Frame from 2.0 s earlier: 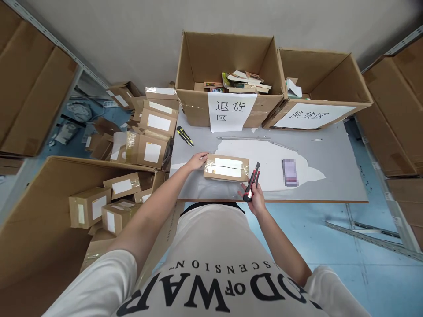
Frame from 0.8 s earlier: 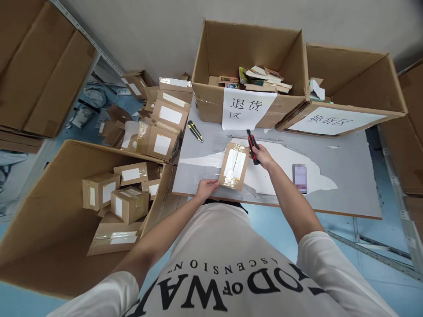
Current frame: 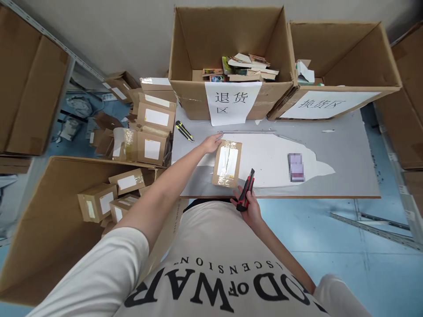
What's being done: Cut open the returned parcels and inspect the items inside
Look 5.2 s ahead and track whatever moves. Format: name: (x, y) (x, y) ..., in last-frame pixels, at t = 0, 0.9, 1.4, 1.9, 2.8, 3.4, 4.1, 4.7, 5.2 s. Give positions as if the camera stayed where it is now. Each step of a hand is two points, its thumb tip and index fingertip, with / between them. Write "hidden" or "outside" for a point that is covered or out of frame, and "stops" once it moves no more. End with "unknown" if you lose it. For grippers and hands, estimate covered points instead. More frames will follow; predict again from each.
red and black utility knife: (246, 191) (259, 157) (257, 154) (260, 178) (260, 181) (265, 190) (263, 170) (259, 168) (252, 175)
left hand: (222, 143)/(223, 136) (205, 161)/(204, 160) (205, 173)/(200, 165) (223, 179)/(222, 153) (225, 178)/(221, 153) (225, 180)/(221, 153) (223, 183)/(222, 168) (221, 190)/(223, 174) (222, 194)/(223, 173)
right hand: (248, 190)/(246, 187) (258, 156)/(258, 156) (257, 156)/(257, 154) (260, 180)/(259, 177) (258, 184)/(261, 186) (266, 193)/(266, 195) (263, 179)/(267, 171) (256, 177)/(259, 171) (232, 168)/(230, 157)

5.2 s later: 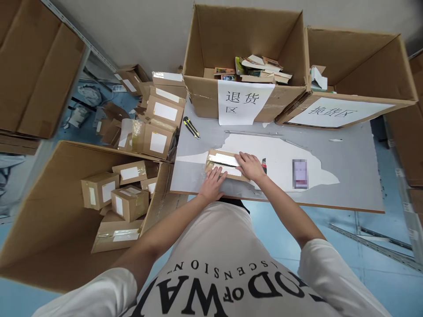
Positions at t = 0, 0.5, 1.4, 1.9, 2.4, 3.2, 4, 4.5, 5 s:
left hand: (224, 193)/(227, 173) (221, 195)/(226, 174) (207, 172)/(215, 156) (221, 171)/(220, 169) (224, 178)/(222, 166) (215, 184)/(209, 152) (214, 182)/(209, 152) stops
right hand: (237, 168)/(235, 157) (244, 146)/(249, 145) (234, 192)/(232, 182) (238, 173)/(232, 172) (239, 175)/(247, 165) (237, 172)/(240, 159) (225, 175)/(229, 163) (220, 173)/(238, 169) (219, 172)/(239, 167)

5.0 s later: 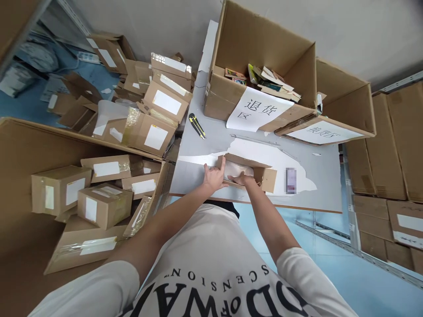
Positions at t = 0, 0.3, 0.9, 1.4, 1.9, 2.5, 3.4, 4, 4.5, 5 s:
small cardboard parcel with white labels: (245, 173) (245, 174) (244, 172) (245, 159) (251, 161) (261, 164) stops
white translucent foam sleeve: (238, 172) (238, 171) (239, 171) (266, 174) (297, 177) (290, 183) (290, 181) (235, 102) (174, 131) (182, 136)
green and yellow paperback book: hidden hidden hidden (256, 170) (278, 172) (273, 180) (276, 179) (307, 188) (293, 188) (277, 183)
right hand: (229, 177)/(245, 173) (231, 175)/(246, 175) (245, 171)/(247, 167) (269, 175)/(267, 172) (288, 189)/(284, 184) (304, 185)/(297, 188) (291, 194)/(283, 183) (338, 184)/(333, 180) (319, 181)/(313, 177) (294, 170)/(302, 149)

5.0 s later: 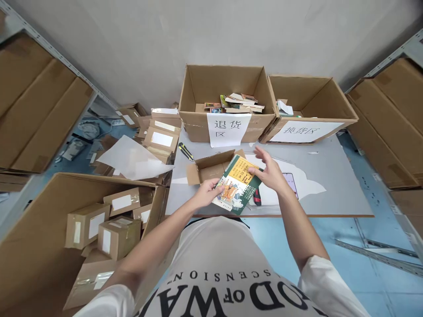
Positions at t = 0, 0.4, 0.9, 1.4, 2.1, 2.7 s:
green and yellow paperback book: (237, 185) (236, 182) (232, 174) (227, 180) (240, 176) (230, 172)
left hand: (226, 188)/(228, 186) (223, 187)/(227, 185) (237, 200)/(237, 183) (215, 185)/(221, 179) (221, 185)/(220, 173) (222, 186)/(225, 181)
right hand: (248, 169)/(254, 149) (249, 187)/(245, 180) (234, 199)/(232, 185) (244, 190)/(238, 183) (255, 188)/(250, 178) (234, 197)/(231, 182)

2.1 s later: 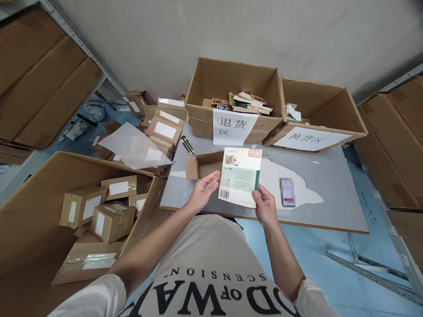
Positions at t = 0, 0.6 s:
green and yellow paperback book: (240, 177) (230, 171)
left hand: (219, 183)/(220, 171) (220, 184)/(224, 179)
right hand: (254, 190)/(249, 180) (232, 197)/(230, 182)

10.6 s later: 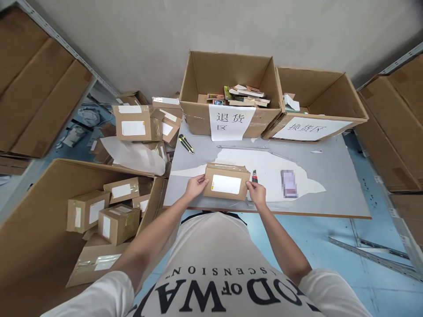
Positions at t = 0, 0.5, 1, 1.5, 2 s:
left hand: (209, 180)/(206, 174) (211, 175)/(208, 173) (207, 192)/(205, 184) (207, 189)/(207, 182) (206, 173)/(206, 173)
right hand: (248, 182)/(246, 184) (244, 172)/(244, 177) (241, 195)/(243, 186) (243, 190)/(242, 187) (245, 177)/(244, 185)

